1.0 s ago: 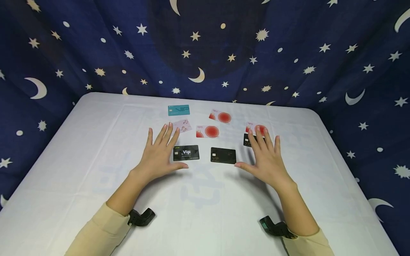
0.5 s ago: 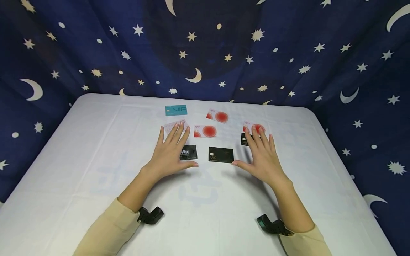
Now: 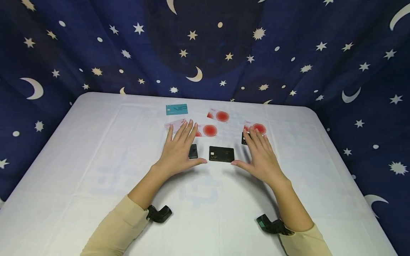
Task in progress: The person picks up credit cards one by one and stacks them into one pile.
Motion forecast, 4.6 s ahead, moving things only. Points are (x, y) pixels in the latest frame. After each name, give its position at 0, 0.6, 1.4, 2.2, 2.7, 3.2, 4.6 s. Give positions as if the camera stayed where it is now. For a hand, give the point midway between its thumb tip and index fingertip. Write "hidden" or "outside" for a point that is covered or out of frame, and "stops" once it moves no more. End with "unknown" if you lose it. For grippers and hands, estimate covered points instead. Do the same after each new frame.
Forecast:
left hand: (208, 143) (216, 147) (221, 151) (220, 153) (220, 154) (221, 155) (219, 159)
right hand: (245, 147) (243, 148) (242, 150) (241, 156) (240, 156) (240, 157) (237, 161)

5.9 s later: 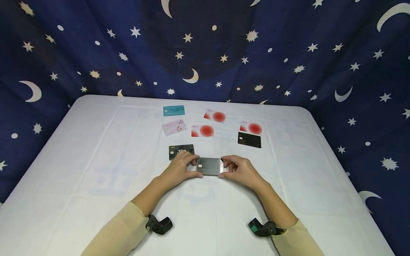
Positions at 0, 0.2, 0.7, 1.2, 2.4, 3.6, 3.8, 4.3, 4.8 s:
black card with gold VIP lettering: (210, 166) (210, 168) (205, 172) (203, 176) stops
left hand: (207, 169) (207, 170) (202, 175) (200, 179) (199, 177) (188, 155) (185, 153) (179, 151) (177, 151)
right hand: (227, 169) (226, 171) (222, 176) (221, 180) (220, 179) (218, 155) (215, 152) (208, 149) (204, 149)

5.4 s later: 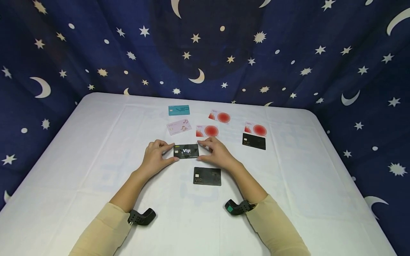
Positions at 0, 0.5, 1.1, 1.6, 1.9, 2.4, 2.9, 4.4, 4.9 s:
dark card with white Vip lettering: (186, 151) (186, 151) (185, 151) (185, 151) (185, 151) (186, 150) (186, 150) (193, 158) (198, 161)
left hand: (182, 152) (182, 152) (182, 153) (182, 152) (182, 152) (182, 151) (183, 151) (189, 160) (194, 163)
right hand: (204, 151) (203, 151) (202, 151) (202, 151) (203, 150) (203, 150) (202, 151) (210, 160) (215, 164)

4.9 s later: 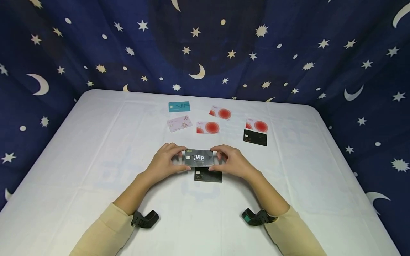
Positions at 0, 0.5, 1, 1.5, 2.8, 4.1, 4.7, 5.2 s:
dark card with white Vip lettering: (199, 159) (205, 163) (209, 169) (209, 171) stops
left hand: (195, 160) (201, 165) (205, 171) (206, 173) (205, 173) (205, 174) (205, 174) (205, 168)
right hand: (216, 161) (223, 167) (227, 174) (227, 176) (226, 177) (228, 176) (228, 176) (229, 172)

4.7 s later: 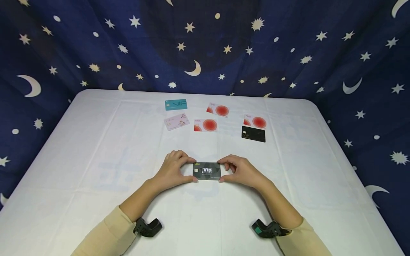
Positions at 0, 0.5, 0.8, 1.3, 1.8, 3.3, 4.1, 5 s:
left hand: (203, 173) (203, 167) (204, 162) (211, 154) (223, 144) (251, 135) stops
right hand: (226, 174) (227, 170) (230, 164) (238, 154) (249, 143) (270, 132) (270, 135) (271, 137)

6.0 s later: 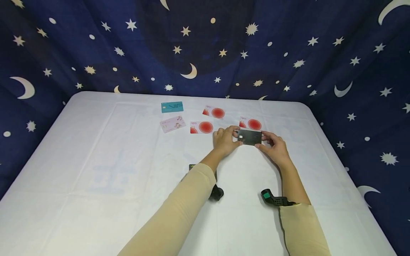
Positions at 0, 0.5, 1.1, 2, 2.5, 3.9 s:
black card with gold VIP lettering: (250, 137) (249, 139) (247, 141) (239, 142) (233, 142) (209, 149)
left hand: (248, 135) (248, 136) (247, 139) (239, 142) (233, 142) (207, 149)
right hand: (267, 139) (264, 140) (261, 142) (254, 145) (248, 146) (225, 153)

